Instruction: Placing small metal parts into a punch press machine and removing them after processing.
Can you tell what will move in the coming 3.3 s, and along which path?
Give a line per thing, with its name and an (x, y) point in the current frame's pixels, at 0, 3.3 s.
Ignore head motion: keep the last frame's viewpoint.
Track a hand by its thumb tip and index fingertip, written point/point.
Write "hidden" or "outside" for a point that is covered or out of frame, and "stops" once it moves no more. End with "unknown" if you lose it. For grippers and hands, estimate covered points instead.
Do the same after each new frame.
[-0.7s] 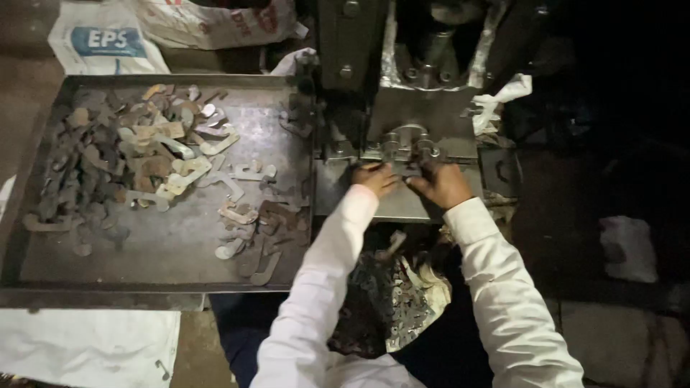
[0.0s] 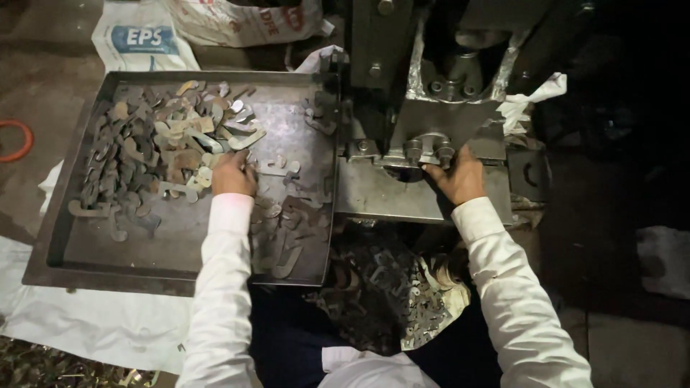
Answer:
left hand: (251, 165)/(248, 152) (312, 172)/(295, 164)

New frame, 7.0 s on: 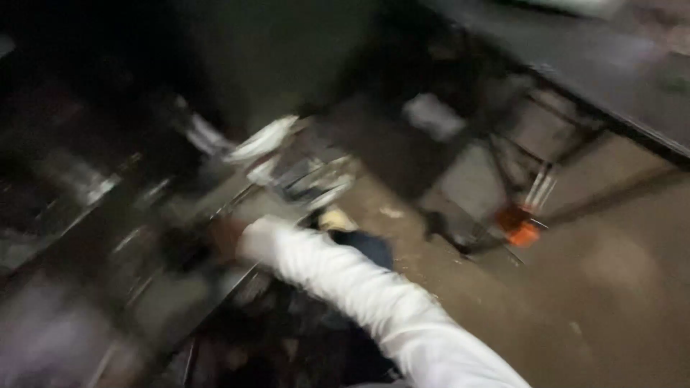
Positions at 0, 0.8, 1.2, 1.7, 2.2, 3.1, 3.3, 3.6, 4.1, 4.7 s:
rusty metal hook plate: hidden (150, 380) (140, 364) (214, 266) (213, 241) (229, 245) (273, 291) hidden hidden hidden
pale metal hook plate: hidden hidden hidden (105, 386) (105, 386) outside outside (147, 330) (210, 244) (212, 235)
left hand: (65, 327)/(50, 305) (204, 292)/(197, 288) (130, 379)/(126, 371) (190, 276)/(185, 271) (203, 268)/(195, 264) outside outside (117, 357)/(123, 346) (141, 354)/(132, 354) outside
right hand: (216, 258)/(209, 246) (220, 238)/(220, 222) (221, 231)/(221, 212) (237, 254)/(220, 226) (222, 238)/(218, 219) (249, 250)/(241, 236) (287, 283)/(274, 274) (235, 312)/(217, 277) (226, 247)/(226, 226) (218, 232)/(215, 212)

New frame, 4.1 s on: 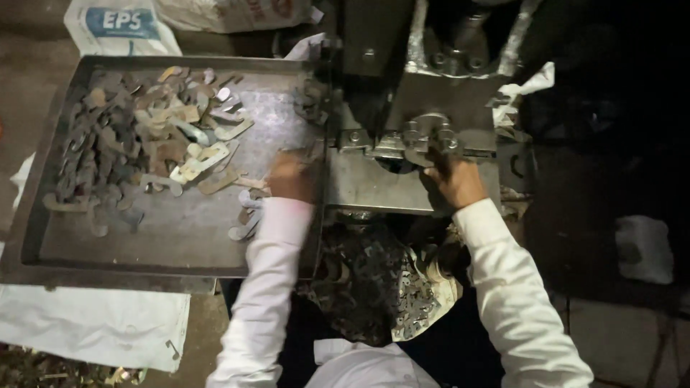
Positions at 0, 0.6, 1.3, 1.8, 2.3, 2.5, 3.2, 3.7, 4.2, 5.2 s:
shiny metal hook plate: hidden (267, 148) (371, 173) (418, 162) (427, 152) (428, 154) hidden hidden hidden hidden
dark metal hook plate: hidden hidden (313, 152) (313, 152) (309, 138) (310, 135) (424, 158) (429, 156) (419, 172) hidden
grey metal hook plate: hidden (298, 167) (298, 167) (298, 167) (298, 167) (298, 167) (298, 167) (306, 156) (293, 161) (419, 167)
left hand: (310, 172)/(307, 166) (266, 160)/(263, 155) (361, 168)/(364, 164) (409, 158)/(406, 154) (318, 139)/(311, 139) (313, 140)/(309, 135) (413, 159)/(411, 158) (302, 161)/(304, 160) (294, 172)/(289, 165) (402, 186)/(408, 176)
right hand: (425, 171)/(439, 159) (429, 156)/(442, 142) (424, 161)/(442, 153) (424, 171)/(430, 156) (428, 157)/(439, 147) (426, 163)/(441, 150) (430, 167)/(443, 157) (428, 161)/(442, 145) (433, 189)/(434, 164) (426, 178)/(437, 167)

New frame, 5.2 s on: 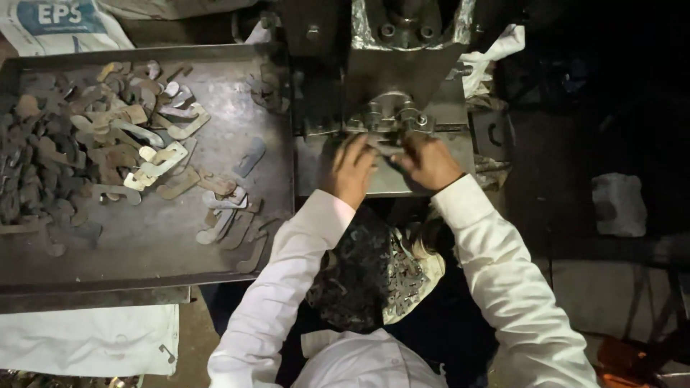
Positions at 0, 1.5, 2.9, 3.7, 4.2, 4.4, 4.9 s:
grey metal hook plate: (384, 148) (396, 136) hidden hidden hidden hidden hidden
blue-grey metal hook plate: (250, 156) (362, 145) (404, 141) hidden hidden hidden hidden
rusty metal hook plate: (179, 183) (179, 183) (262, 146) (399, 136) (397, 137) (399, 139) hidden
dark metal hook plate: hidden hidden hidden hidden (259, 137) (293, 157) (393, 137)
left hand: (371, 169)/(376, 157) (349, 146)/(347, 139) (268, 138)/(269, 138) (305, 149)/(303, 146) (264, 145)/(259, 142) (304, 156)/(301, 153) (381, 146)/(389, 138)
right hand: (396, 158)/(406, 145) (398, 148)/(409, 136) (400, 162)/(406, 143) (399, 139)/(414, 129) (399, 140)/(414, 126) (395, 147)/(413, 131) (402, 147)/(414, 130)

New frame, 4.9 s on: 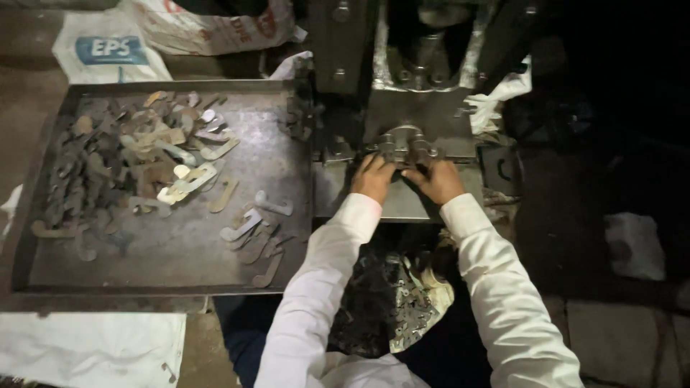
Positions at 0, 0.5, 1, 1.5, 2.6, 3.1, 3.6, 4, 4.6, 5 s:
dark metal hook plate: (397, 165) (403, 162) (412, 170) hidden hidden hidden hidden hidden hidden hidden
silver metal hook plate: (274, 204) (274, 204) (315, 178) (394, 161) hidden hidden hidden hidden hidden hidden
grey metal hook plate: (241, 227) (243, 222) (257, 188) (257, 188) (402, 163) (402, 162) (404, 167) hidden hidden hidden
pale metal hook plate: hidden hidden hidden hidden hidden (288, 164) (281, 170) (399, 168) (402, 160) (410, 172)
rusty metal hook plate: hidden hidden hidden (274, 175) (274, 175) (274, 175) (274, 175) (274, 175) (279, 176) (353, 171)
left hand: (386, 173)/(393, 166) (251, 229)/(242, 215) (318, 177)/(320, 176) (383, 176)/(389, 166) (390, 176)/(394, 168) (294, 174)/(292, 157) (287, 173)/(282, 174) (388, 165)/(382, 161) (278, 174)/(275, 171) (355, 175)/(356, 171)
right hand: (405, 174)/(417, 159) (404, 165)/(415, 155) (409, 183)/(417, 173) (400, 166)/(414, 156) (406, 175)/(415, 161) (403, 165)/(418, 149) (405, 177)/(417, 166) (409, 176)/(415, 162) (404, 167)/(421, 146) (410, 190)/(414, 165)

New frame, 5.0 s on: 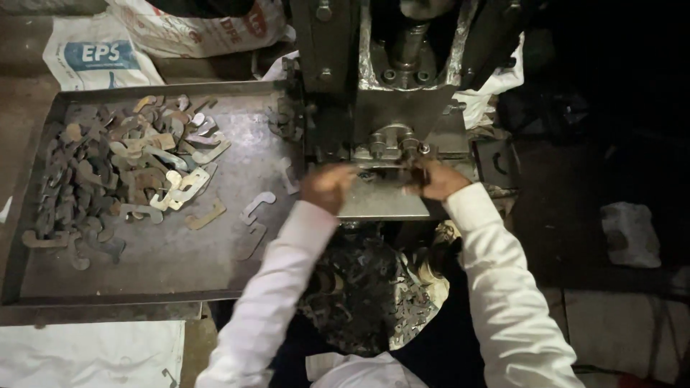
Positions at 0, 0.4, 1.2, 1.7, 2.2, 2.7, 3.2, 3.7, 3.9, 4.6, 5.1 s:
rusty metal hook plate: (345, 172) (397, 161) (395, 167) (398, 168) (402, 169) (391, 188) hidden hidden hidden hidden hidden
tan metal hook plate: (206, 216) (206, 216) (200, 210) (226, 175) (283, 129) stops
grey metal hook plate: (288, 176) (288, 176) (288, 176) (288, 176) (288, 183) (288, 163) (386, 171) (396, 164) (403, 163) stops
silver metal hook plate: (257, 206) (257, 206) (257, 206) (257, 206) (257, 206) (257, 206) (257, 206) (257, 206) (257, 206) (279, 179) (367, 173)
left hand: (351, 175)/(351, 172) (390, 170)/(393, 165) (233, 213)/(226, 198) (243, 174)/(236, 166) (292, 176)/(281, 174) (298, 164)/(287, 158) (384, 175)/(387, 177) (372, 215)/(371, 205) (312, 219)/(309, 207) (280, 186)/(274, 187) (355, 173)/(354, 169)
right hand: (406, 189)/(410, 165) (406, 167)/(412, 155) (402, 166)/(422, 162) (401, 166)/(420, 158) (402, 176)/(415, 162) (383, 197)/(386, 179) (394, 187)/(400, 167) (403, 173)/(413, 159) (403, 168)/(415, 160) (400, 163)/(418, 147) (402, 168)/(417, 153)

